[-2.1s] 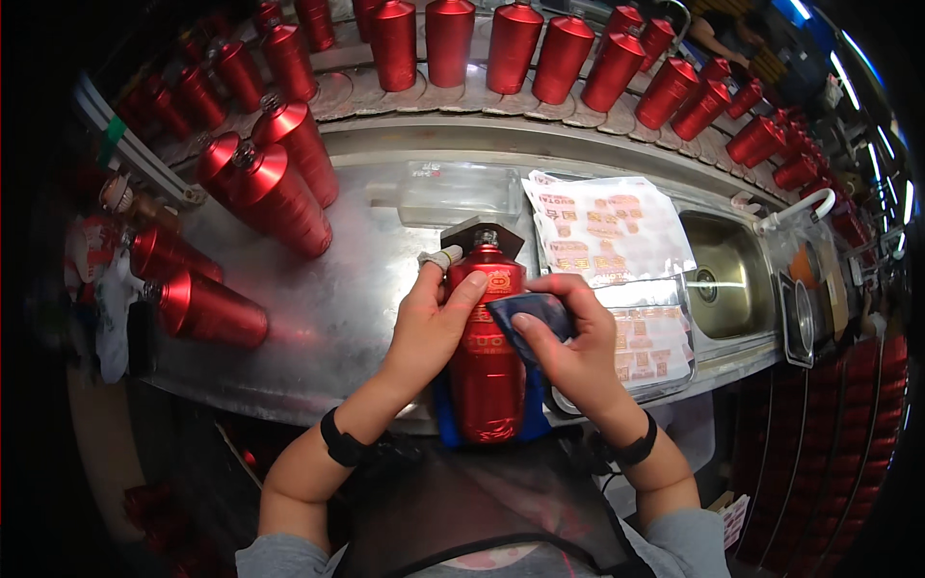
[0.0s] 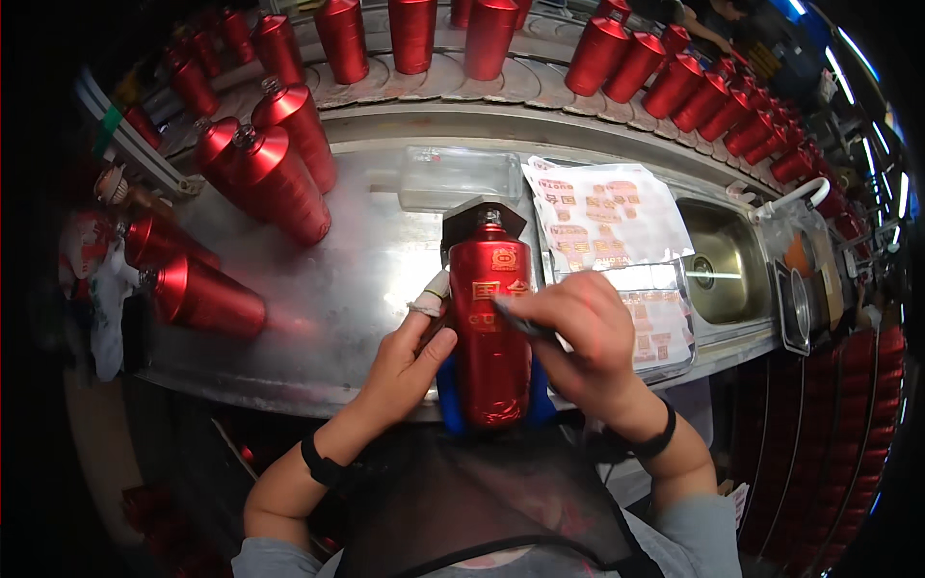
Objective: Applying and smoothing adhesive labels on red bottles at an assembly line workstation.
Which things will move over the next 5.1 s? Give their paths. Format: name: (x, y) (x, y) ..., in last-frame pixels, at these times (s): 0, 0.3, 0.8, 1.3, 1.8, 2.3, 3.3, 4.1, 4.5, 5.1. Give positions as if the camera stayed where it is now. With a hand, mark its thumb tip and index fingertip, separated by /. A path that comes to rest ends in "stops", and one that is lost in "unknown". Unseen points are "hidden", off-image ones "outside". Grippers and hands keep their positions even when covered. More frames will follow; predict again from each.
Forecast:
dark blue squeegee: (523, 321) (488, 322) (529, 248) (508, 306) (533, 313) (570, 296) (533, 303) (508, 337) (494, 360) (525, 367)
left hand: (457, 340)/(449, 288) (452, 334)/(447, 286) (478, 361)/(478, 300) (472, 320)/(465, 266) (483, 323)/(466, 279) (485, 333)/(464, 267) (462, 338)/(467, 287) (475, 415)/(465, 330) (479, 417)/(460, 329) (479, 419)/(455, 311)
right hand: (533, 342)/(520, 322) (501, 355)/(481, 337) (515, 249)/(527, 223) (508, 299)/(528, 284) (543, 297)/(558, 290) (562, 274)/(575, 269) (540, 318)/(544, 302) (529, 362)/(511, 336) (515, 348)/(492, 327) (524, 370)/(524, 351)

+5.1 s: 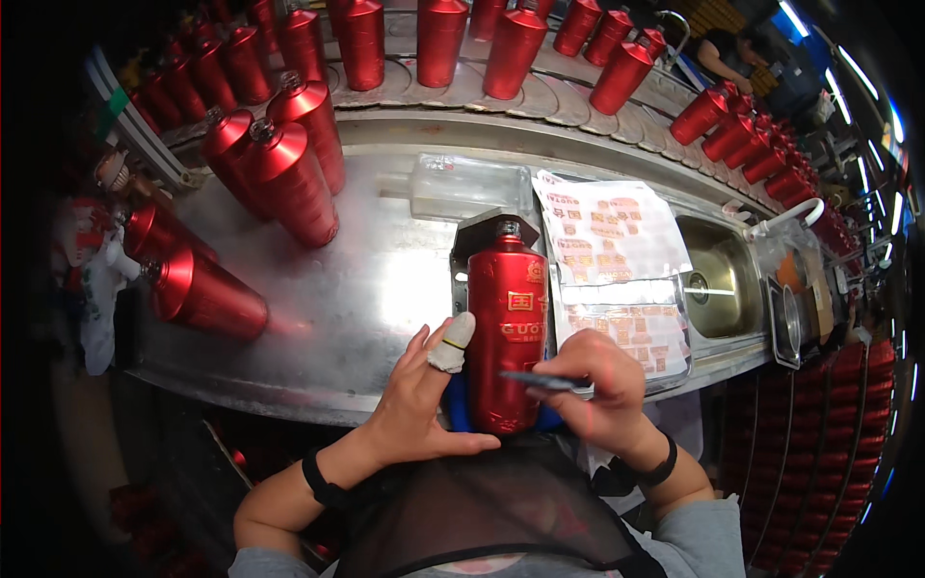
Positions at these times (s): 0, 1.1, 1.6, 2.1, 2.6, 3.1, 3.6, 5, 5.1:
dark blue squeegee: (546, 381) (585, 345) (591, 334) (556, 354) (618, 349) (652, 373) (675, 389) (718, 332) (713, 325)
left hand: (495, 430)/(475, 324) (484, 301)/(459, 249) (403, 336)/(413, 293) (497, 445)/(480, 319) (505, 410)/(486, 309) (512, 413)/(504, 348) (516, 413)/(503, 346) (518, 411)/(479, 306) (520, 414)/(480, 308)
right hand: (544, 384)/(547, 367) (580, 343)/(595, 324) (583, 335)/(600, 315) (564, 370)/(564, 350) (626, 336)/(625, 328) (661, 370)/(681, 364) (673, 354)/(692, 351) (712, 307)/(715, 310) (705, 304)/(711, 306)

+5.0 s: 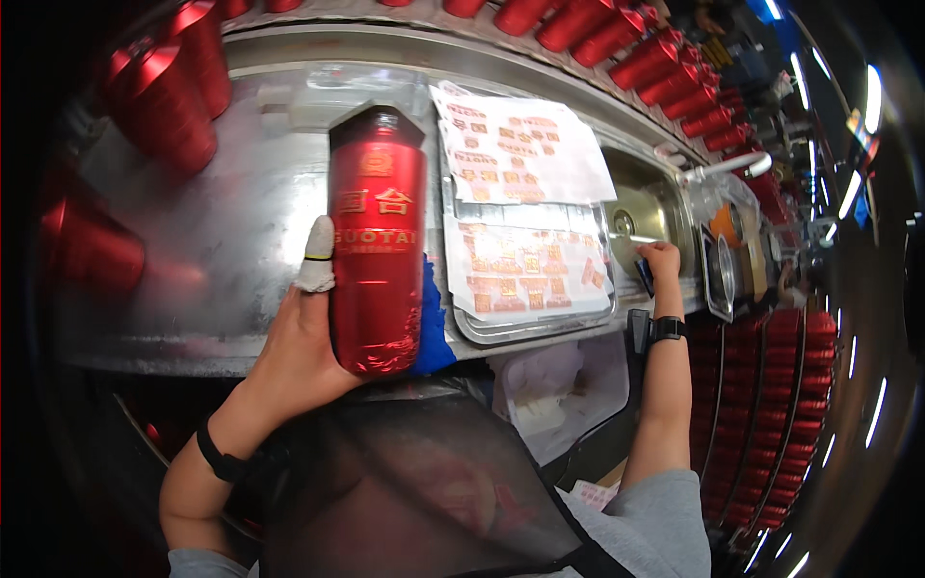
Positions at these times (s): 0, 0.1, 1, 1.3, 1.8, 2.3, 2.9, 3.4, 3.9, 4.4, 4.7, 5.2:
dark blue squeegee: (645, 275) (639, 267) hidden hidden (468, 390) (453, 394) (452, 392) (451, 390) (455, 385) (448, 381) (444, 379) (437, 375)
left hand: (400, 349)/(335, 210) (401, 352)/(335, 213) (380, 374)/(336, 231) (381, 326)/(332, 218) (366, 333)/(328, 222) unknown
right hand: (638, 248)/(642, 251) (631, 244)/(638, 247) (429, 299)/(425, 302) (413, 311)/(416, 316) (422, 322)/(432, 307) (399, 326)/(432, 298) (394, 334)/(430, 298) (390, 335)/(430, 298) (398, 314)/(433, 295) (385, 294)/(433, 278) (386, 294)/(432, 278) (384, 305)/(431, 279)

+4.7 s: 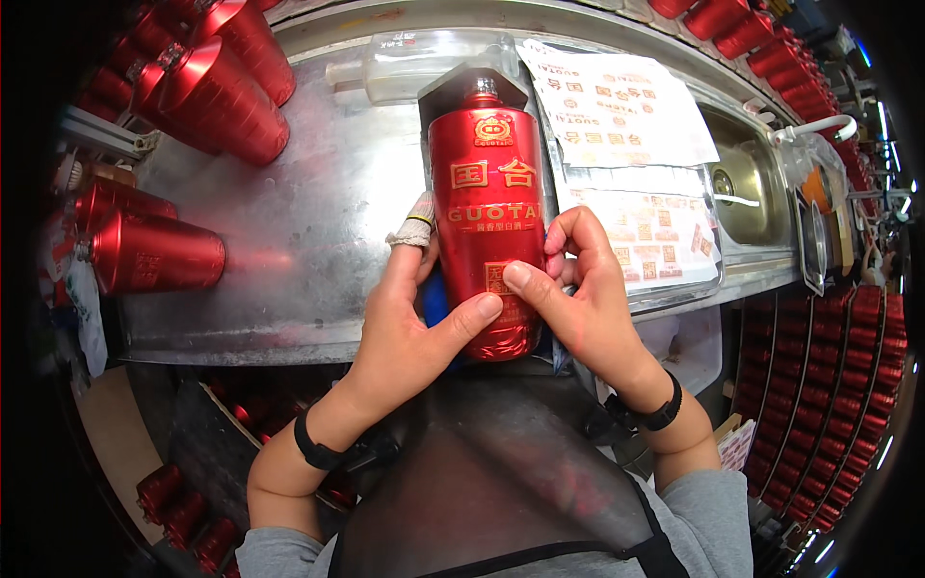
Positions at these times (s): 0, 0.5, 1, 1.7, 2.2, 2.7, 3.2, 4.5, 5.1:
dark blue squeegee: (565, 361) (558, 357) (556, 351) (584, 301) (601, 267) (558, 258) (516, 319) (588, 298) (589, 304)
right hand: (504, 272)/(551, 252) (501, 284)/(549, 253) (507, 261)/(547, 252) (521, 306)/(551, 277) (606, 241)/(603, 230) (548, 268)/(548, 242) (536, 369)/(521, 347) (576, 291)/(597, 277) (576, 297)/(597, 286)

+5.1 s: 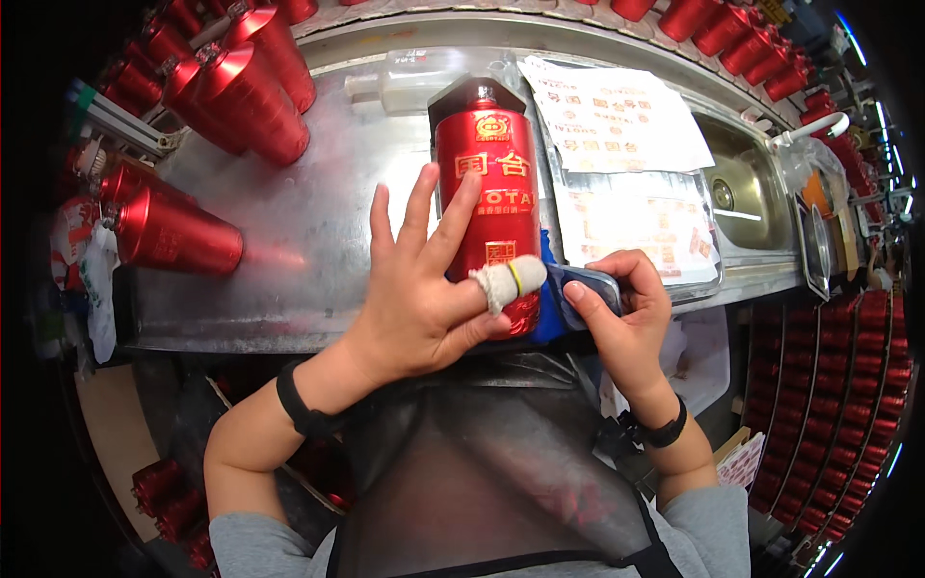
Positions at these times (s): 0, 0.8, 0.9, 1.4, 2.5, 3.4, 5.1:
red bottle with gold lettering: (490, 217) (489, 214) (488, 214) (492, 213) (220, 425) outside hidden
dark blue squeegee: (585, 292) (555, 317) (561, 291) (574, 299) hidden hidden hidden
left hand: (505, 318)/(512, 276) (462, 343)/(471, 288) (462, 341)/(472, 286) (498, 317)/(505, 261) (156, 400)/(158, 371) outside outside
right hand: (573, 285)/(592, 276) (538, 320)/(549, 298) (548, 299)/(563, 280) (566, 276)/(581, 266) (480, 354)/(432, 280) (399, 350)/(389, 326) (408, 443)/(394, 408)

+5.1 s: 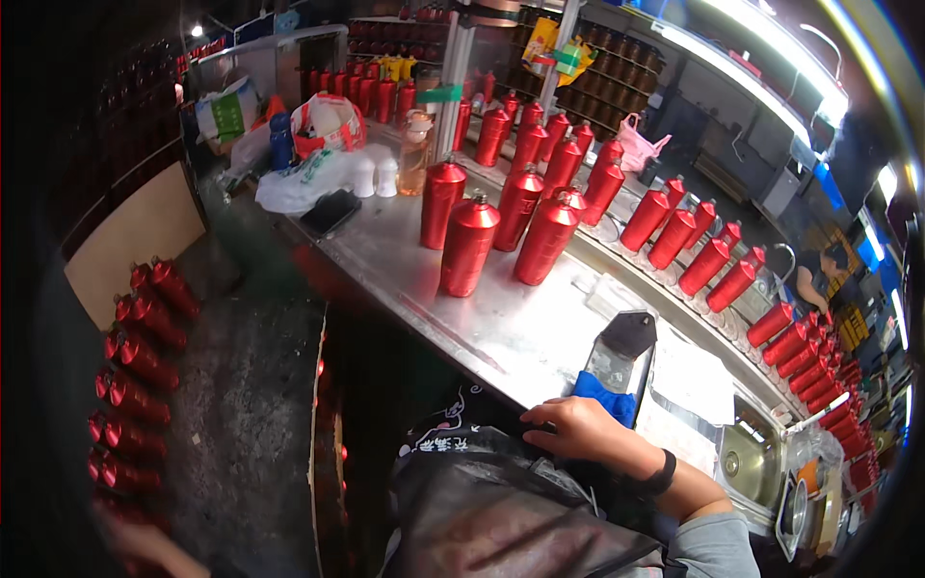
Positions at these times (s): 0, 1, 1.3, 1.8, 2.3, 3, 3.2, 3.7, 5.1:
red bottle: (468, 247) (487, 278) (577, 373) (610, 391) (613, 382) (613, 384) (610, 382) stops
dark blue squeegee: hidden hidden hidden hidden hidden hidden (697, 409) (701, 453) hidden
large gold brand lettering decal: hidden hidden hidden hidden hidden (696, 374) (695, 382) hidden (627, 359)
left hand: (111, 475)/(100, 465) (493, 249)/(472, 220) (577, 288)/(602, 311) (639, 361)/(617, 338) (634, 363)/(616, 336) (629, 383)/(612, 337) (627, 380)/(609, 335) (629, 374)/(612, 335) (621, 360)/(604, 336)
right hand: (531, 439)/(528, 419) (587, 416)/(585, 406) (569, 445)/(604, 371) (601, 450)/(643, 396) (624, 443)/(645, 393) (702, 390)/(700, 383) (706, 389)/(710, 393) (703, 434)/(710, 438) (650, 342)/(653, 347)

